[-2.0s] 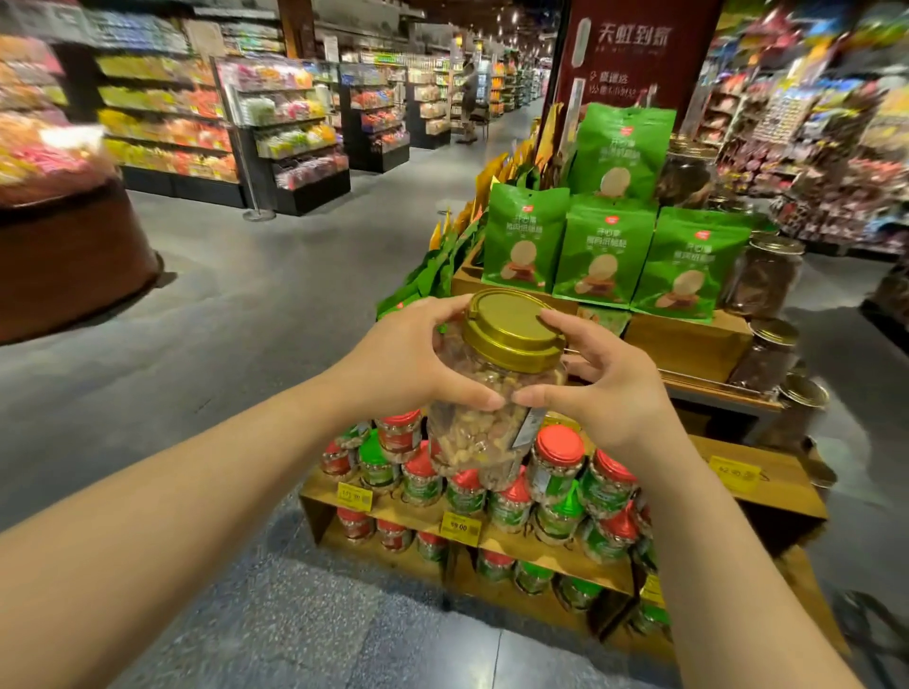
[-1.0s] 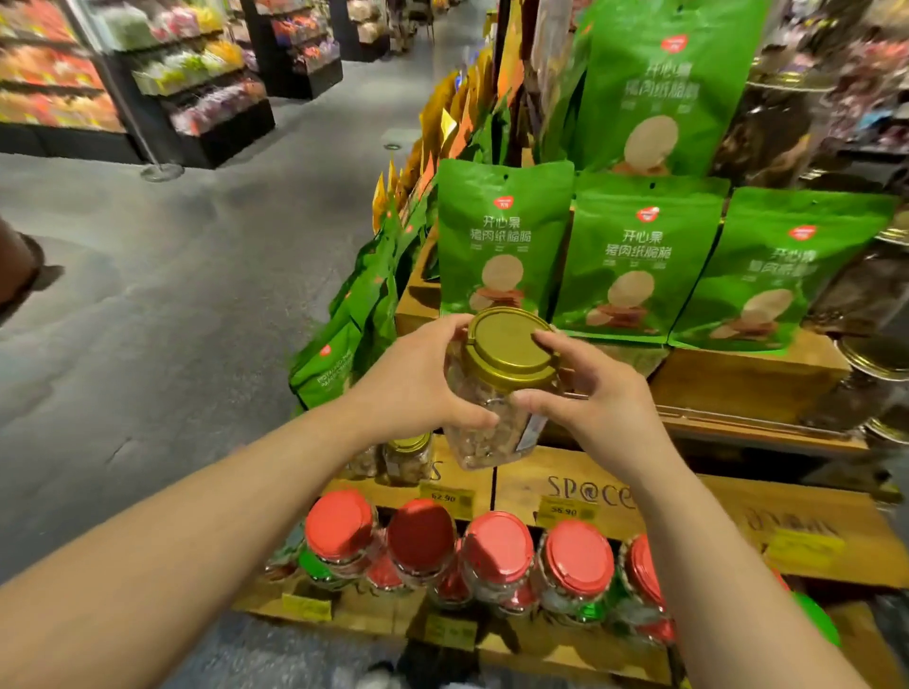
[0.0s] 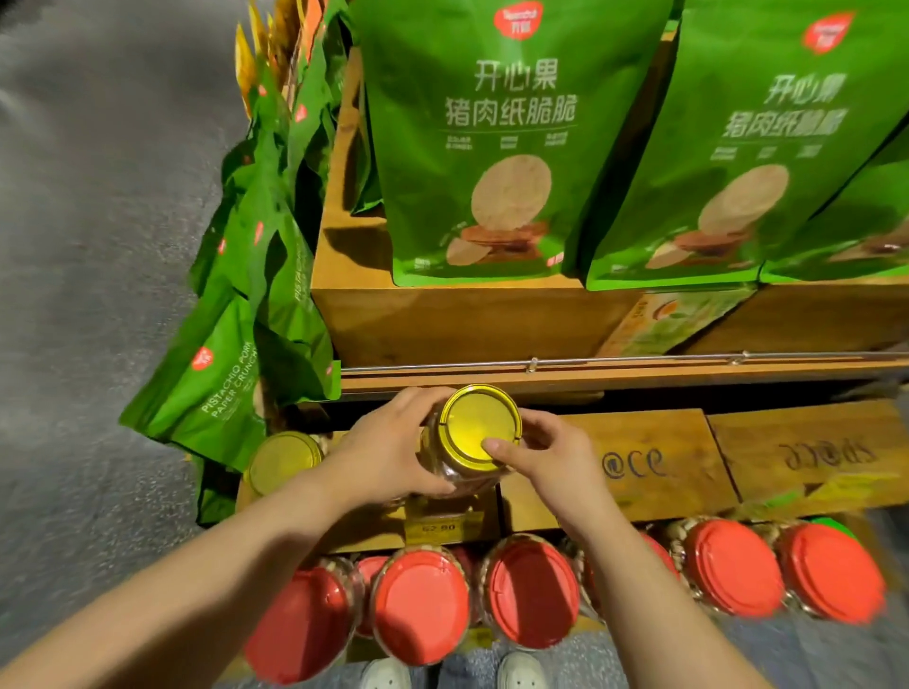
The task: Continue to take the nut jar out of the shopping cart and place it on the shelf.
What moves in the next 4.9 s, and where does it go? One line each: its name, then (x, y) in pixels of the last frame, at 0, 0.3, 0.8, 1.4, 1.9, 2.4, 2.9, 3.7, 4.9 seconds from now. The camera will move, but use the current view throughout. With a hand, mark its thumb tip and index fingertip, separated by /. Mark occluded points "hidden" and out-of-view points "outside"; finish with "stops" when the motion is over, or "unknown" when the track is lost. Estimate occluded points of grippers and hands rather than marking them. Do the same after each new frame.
gold-lidded clear nut jar: (472, 438) (459, 442) (448, 455) (445, 457) (443, 462) (443, 462) hidden hidden hidden
left hand: (457, 488)/(455, 383) (451, 483)/(442, 376) (436, 490)/(429, 389) (431, 486)/(425, 388) (427, 499)/(413, 372) (481, 604)/(484, 432) unknown
right hand: (484, 444)/(501, 413) (470, 452)/(491, 422) (458, 462)/(478, 433) (455, 464)/(477, 436) (470, 468)/(506, 436) (565, 613)/(598, 510) outside unknown

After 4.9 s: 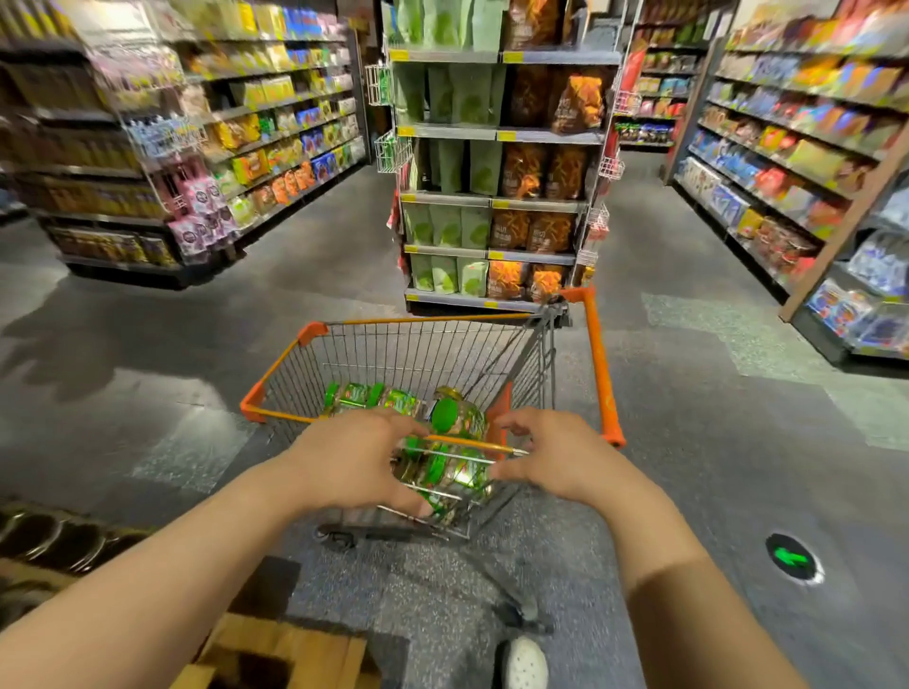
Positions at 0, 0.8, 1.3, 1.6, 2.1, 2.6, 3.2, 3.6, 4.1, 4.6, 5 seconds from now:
gold-lidded Premium Nut Mix jar with blue label: hidden (453, 403) (453, 403) (453, 403) (444, 403) (443, 407) (443, 380) (446, 344) (453, 305) (451, 307) (403, 409)
left hand: (433, 515)/(433, 427) (457, 343)/(432, 328) (434, 358)/(421, 348) (440, 378)/(429, 368) (449, 395)/(434, 387) (449, 401)/(432, 390) (447, 380)/(433, 358) (451, 344)/(438, 319) (462, 292)/(436, 272) (457, 309)/(455, 247) (421, 407)/(386, 348)
right hand: (488, 475)/(493, 418) (495, 334)/(502, 330) (463, 354)/(475, 355) (458, 375)/(468, 376) (451, 383)/(461, 388) (448, 390)/(454, 394) (447, 366)/(454, 362) (452, 317)/(458, 320) (464, 280)/(460, 267) (463, 271)/(437, 248) (415, 366)/(370, 327)

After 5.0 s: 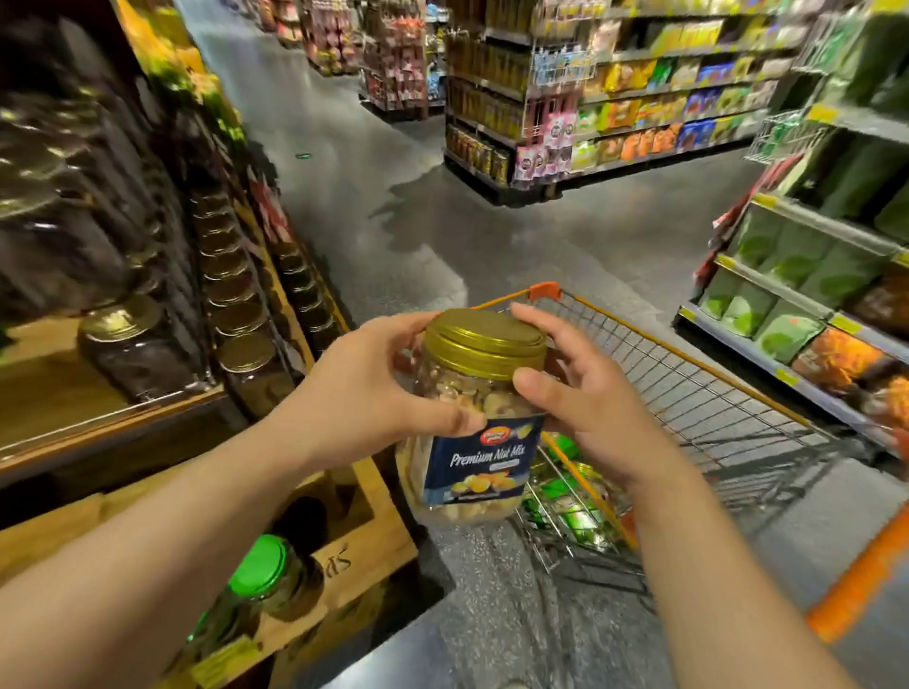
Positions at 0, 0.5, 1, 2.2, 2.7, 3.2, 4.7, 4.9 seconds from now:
gold-lidded Premium Nut Mix jar with blue label: (474, 415) outside outside outside outside outside outside outside
left hand: (481, 428)/(481, 344) outside outside outside outside outside outside outside
right hand: (504, 383)/(507, 312) outside outside outside outside outside outside outside

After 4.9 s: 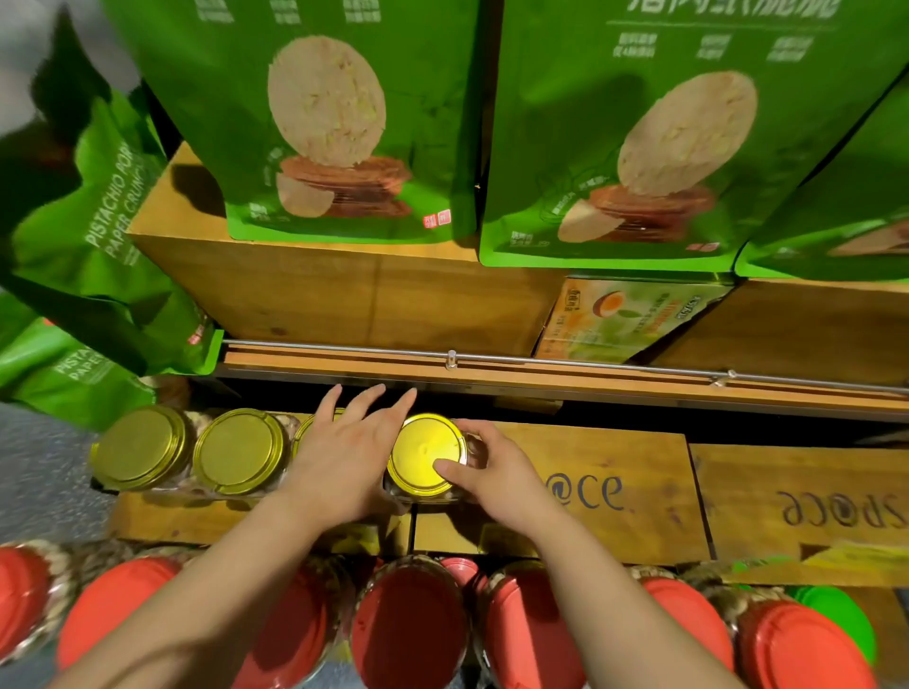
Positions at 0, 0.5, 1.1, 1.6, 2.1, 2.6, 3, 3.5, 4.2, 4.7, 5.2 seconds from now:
left hand: (418, 505)/(407, 379) (366, 521)/(353, 372) outside/(623, 584) unknown
right hand: (436, 464)/(452, 423) (462, 458)/(477, 420) outside unknown

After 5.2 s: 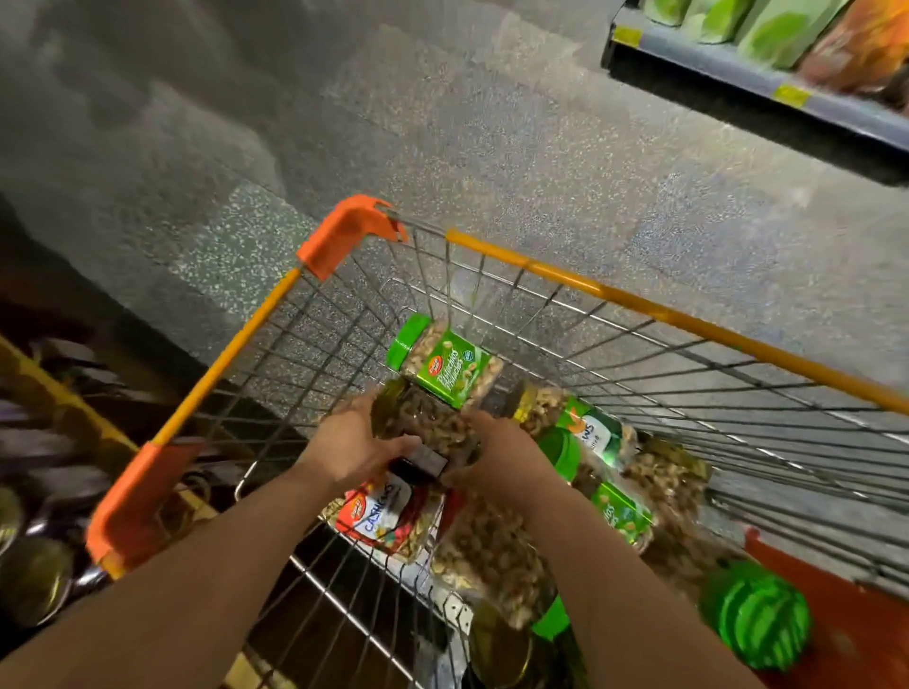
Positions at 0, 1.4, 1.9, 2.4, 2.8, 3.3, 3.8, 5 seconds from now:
gold-lidded cashew jar: (423, 425) (432, 429) outside hidden hidden hidden hidden hidden
left hand: (420, 439)/(378, 393) (438, 443)/(381, 406) unknown
right hand: (443, 480)/(463, 410) (417, 501)/(455, 415) outside unknown

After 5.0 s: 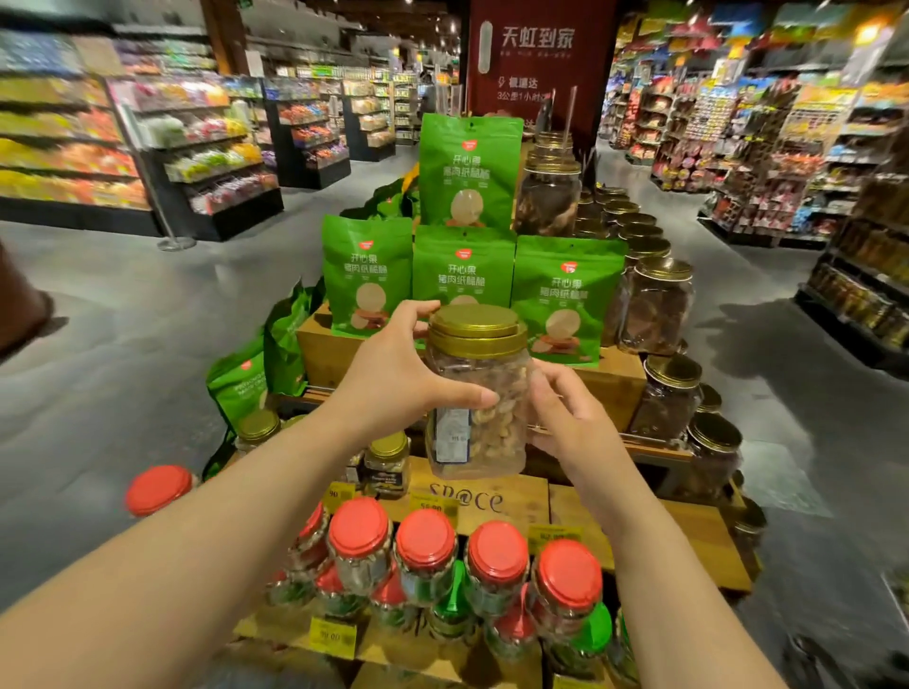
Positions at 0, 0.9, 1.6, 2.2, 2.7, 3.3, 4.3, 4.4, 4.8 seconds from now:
gold-lidded cashew jar: (477, 391) (442, 384) (442, 441) (444, 471) (446, 480) (442, 476) stops
left hand: (501, 398)/(441, 299) (434, 379)/(421, 322) (428, 442)/(419, 403) (429, 466)/(419, 426) (427, 476)/(421, 436) (429, 472)/(418, 430) (402, 391)/(404, 371) (403, 398)/(410, 375) (443, 446)/(470, 413)
right hand: (530, 371)/(513, 361) (442, 334)/(451, 353) (435, 406)/(446, 409) (441, 446)/(452, 444) (443, 459)/(454, 457) (440, 454)/(452, 453) (424, 403)/(445, 396) (420, 407)/(447, 400) (460, 462)/(504, 455)

